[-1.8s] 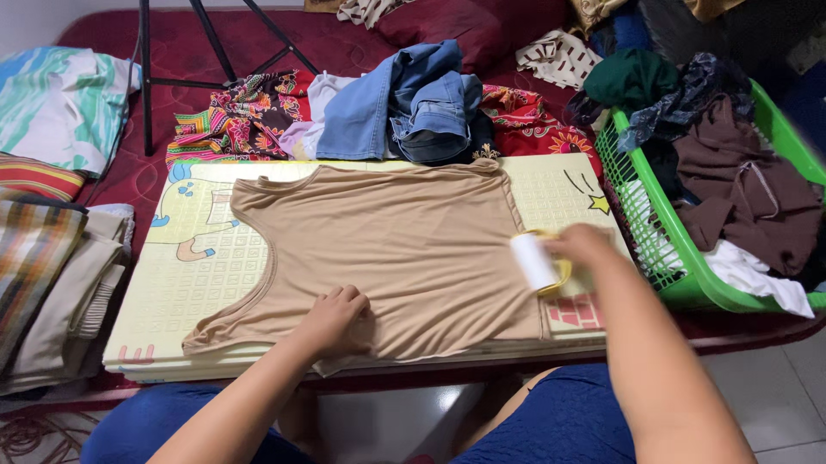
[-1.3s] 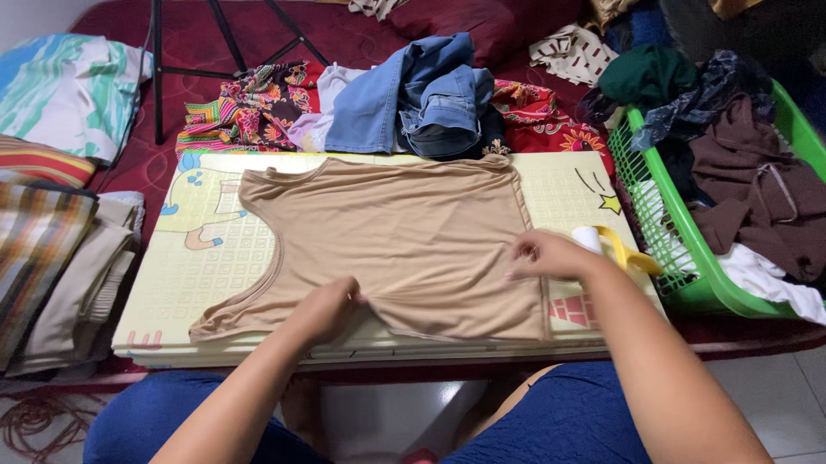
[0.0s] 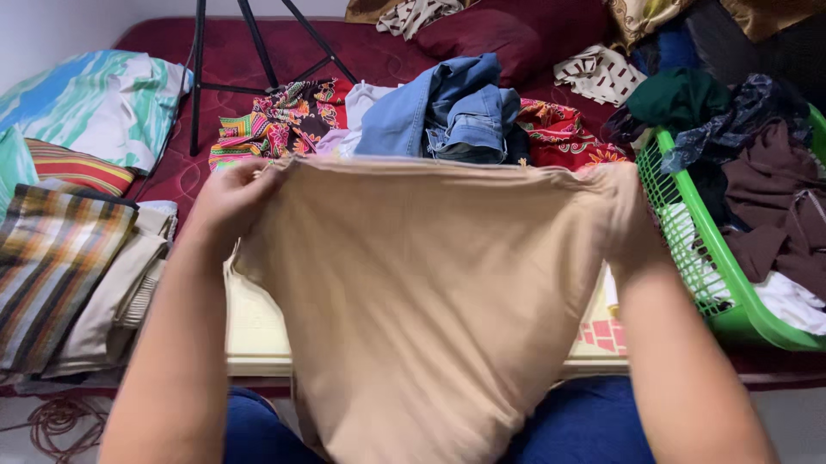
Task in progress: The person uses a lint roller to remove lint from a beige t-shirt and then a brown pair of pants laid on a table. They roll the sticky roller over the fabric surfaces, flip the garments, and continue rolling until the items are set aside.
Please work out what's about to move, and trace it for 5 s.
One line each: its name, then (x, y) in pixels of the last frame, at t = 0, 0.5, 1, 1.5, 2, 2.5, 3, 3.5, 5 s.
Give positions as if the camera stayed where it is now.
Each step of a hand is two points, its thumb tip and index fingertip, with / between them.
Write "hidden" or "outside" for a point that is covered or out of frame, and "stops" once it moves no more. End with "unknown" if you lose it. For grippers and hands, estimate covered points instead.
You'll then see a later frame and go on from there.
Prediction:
lint roller with yellow handle: (633, 266) (633, 266) (633, 266) (630, 260) (367, 292) (480, 241) (481, 253) (631, 255) (438, 268)
beige sleeveless t-shirt: (426, 290) (420, 271) (432, 253) (430, 255) (445, 250) (419, 256) (411, 255) (416, 244) (420, 293)
left hand: (278, 170)/(285, 175) (328, 259)/(292, 244) (319, 223)/(306, 225) (319, 263)/(310, 265) (313, 299)/(305, 292) (327, 291)/(307, 287) (303, 297)/(299, 292) (283, 276)/(284, 278) (326, 296)/(313, 259)
right hand: (607, 172)/(590, 171) (507, 256)/(526, 241) (557, 214)/(576, 199) (650, 244)/(666, 247) (388, 272)/(398, 277) (520, 220)/(529, 232) (505, 233)/(517, 245) (656, 250)/(678, 264) (474, 253)/(479, 270)

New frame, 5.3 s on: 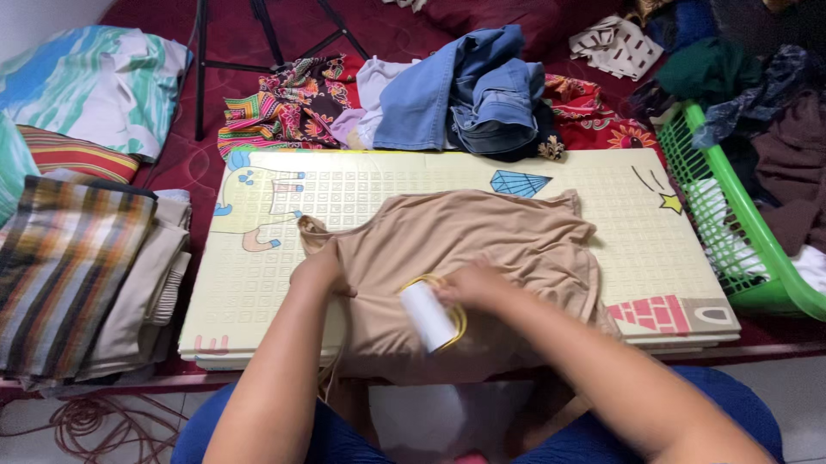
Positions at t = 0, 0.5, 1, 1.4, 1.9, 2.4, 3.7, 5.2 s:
lint roller with yellow handle: (434, 313) (502, 205) (521, 216) (440, 194) (542, 229) (444, 319) (689, 262) (689, 262)
beige sleeveless t-shirt: (458, 273) (461, 283) (460, 283) (464, 280) (466, 287) (434, 290) (456, 303) (500, 102)
left hand: (353, 296)/(327, 235) (358, 294)/(326, 229) (354, 298)/(323, 228) (352, 294)/(326, 227) (344, 292)/(330, 235) (336, 288)/(320, 243) (383, 290)/(369, 291) (458, 262)/(450, 241)
right hand: (436, 297)/(445, 293) (518, 194)/(528, 198) (532, 201)/(533, 209) (463, 179)/(473, 194) (556, 210)/(564, 217) (436, 289)/(453, 297) (528, 270)/(539, 228) (702, 234)/(712, 223)

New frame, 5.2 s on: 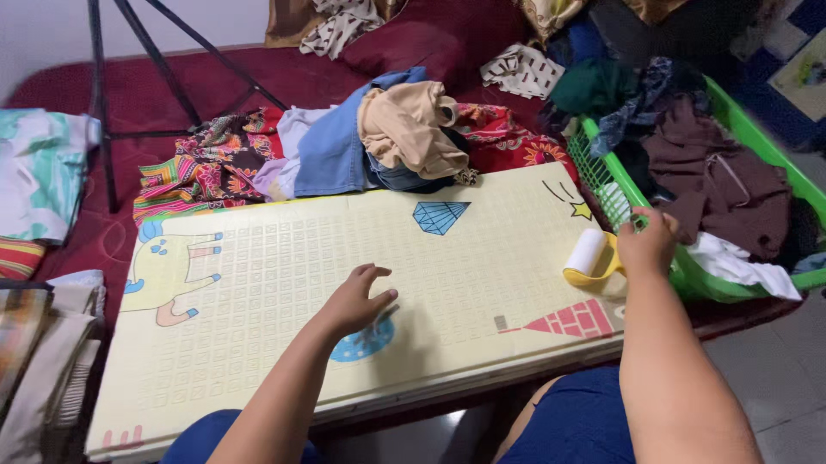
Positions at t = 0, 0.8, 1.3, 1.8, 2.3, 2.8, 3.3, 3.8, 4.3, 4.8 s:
brown garment with elastic cuffs: (712, 178) (699, 182) (610, 180) (508, 219) (438, 255) (391, 291) (380, 285) (378, 281) (370, 291) (344, 272)
left hand: (395, 294)/(387, 272) (416, 329)/(410, 292) (452, 267)/(454, 245) (260, 235)/(271, 225) (376, 294)/(354, 250) (305, 261)/(304, 263) (305, 358)/(296, 321) (259, 294)/(255, 289) (239, 323)/(230, 309) (171, 295)/(202, 275)
right hand: (627, 232)/(634, 221) (642, 212)/(646, 220) (444, 291)/(424, 289) (527, 240)/(543, 206) (402, 277)/(379, 256) (460, 274)/(454, 262) (442, 282)/(438, 261) (443, 233)/(442, 226) (461, 231)/(454, 211) (487, 225)/(467, 224)

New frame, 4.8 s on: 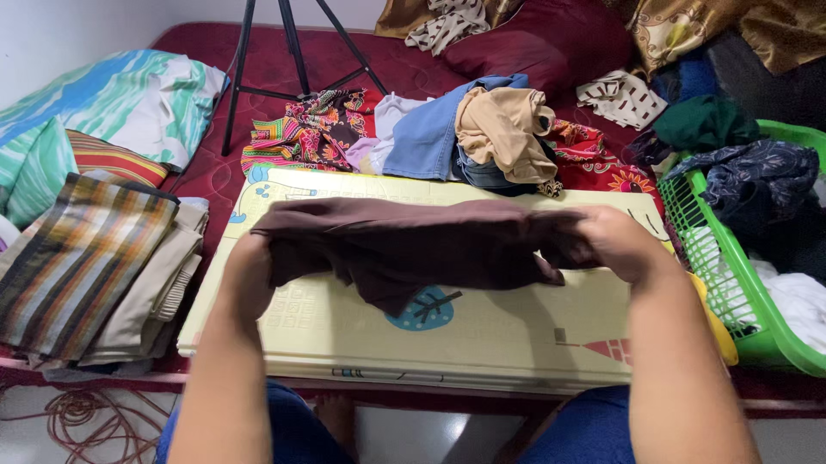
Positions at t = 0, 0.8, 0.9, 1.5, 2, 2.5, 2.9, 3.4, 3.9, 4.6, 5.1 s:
lint roller with yellow handle: (706, 307) (706, 307) (706, 307) (706, 307) (706, 307) (706, 307) (706, 307) (706, 307) (670, 289) (385, 281) (661, 266)
brown garment with elastic cuffs: (413, 245) (391, 156) (393, 167) (397, 232) (383, 219) (374, 218) (381, 222) (377, 236) (375, 246) stops
left hand: (281, 222)/(305, 213) (236, 189)/(232, 160) (244, 210)/(227, 191) (419, 314)/(414, 292) (352, 269)/(352, 267) (322, 240)/(318, 243) (301, 231)/(307, 219) (287, 287)/(306, 269) (339, 284)/(329, 256) (359, 318)/(366, 260) (357, 316)/(365, 261)
right hand: (564, 229)/(543, 224) (557, 219)/(550, 198) (524, 250)/(511, 232) (550, 261)/(566, 260) (590, 219)/(595, 195) (627, 209)/(627, 207) (615, 200)/(618, 188) (593, 289)/(586, 284) (684, 291)/(699, 316) (404, 267)/(414, 280) (676, 251)/(683, 256)

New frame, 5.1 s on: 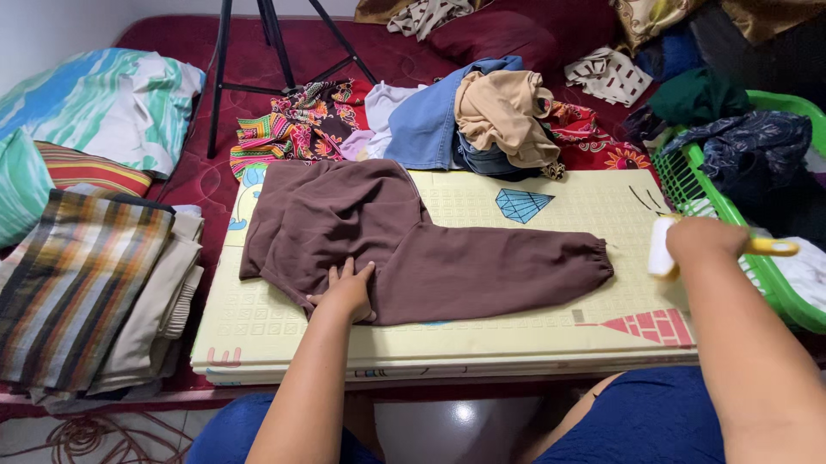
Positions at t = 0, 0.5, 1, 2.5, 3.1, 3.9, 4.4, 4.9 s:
lint roller with yellow handle: (674, 246) (414, 258) (650, 254) (643, 266) (661, 267) (661, 267) (656, 264) (410, 323)
brown garment with elastic cuffs: (381, 247) (379, 239) (388, 245) (384, 246) (386, 234) (388, 276) (389, 274) (383, 266)
left hand: (372, 321)/(373, 264) (385, 315)/(382, 258) (388, 315)/(386, 259) (382, 336)/(372, 278) (372, 286)/(373, 277) (368, 254)/(359, 233) (381, 281)/(372, 262) (391, 331)/(375, 254)
right hand: (682, 230)/(688, 233) (415, 228)/(433, 246) (649, 222)/(666, 234) (641, 249)/(659, 240) (566, 283)/(573, 275) (602, 240)/(611, 220) (669, 246)/(684, 279) (412, 289)/(423, 301)

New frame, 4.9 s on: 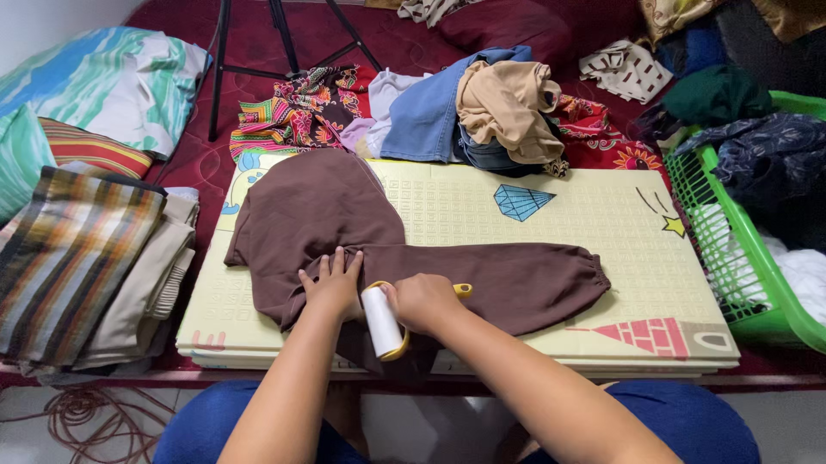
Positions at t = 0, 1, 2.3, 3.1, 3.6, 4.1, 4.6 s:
lint roller with yellow handle: (388, 320) (389, 276) (567, 290) (423, 270) (613, 243) (431, 305) (619, 276)
right hand: (393, 285)/(406, 298) (394, 245)/(408, 264) (573, 262)/(579, 273) (427, 241)/(446, 256) (631, 219)/(645, 237) (433, 270)/(446, 291) (629, 248)/(645, 267)

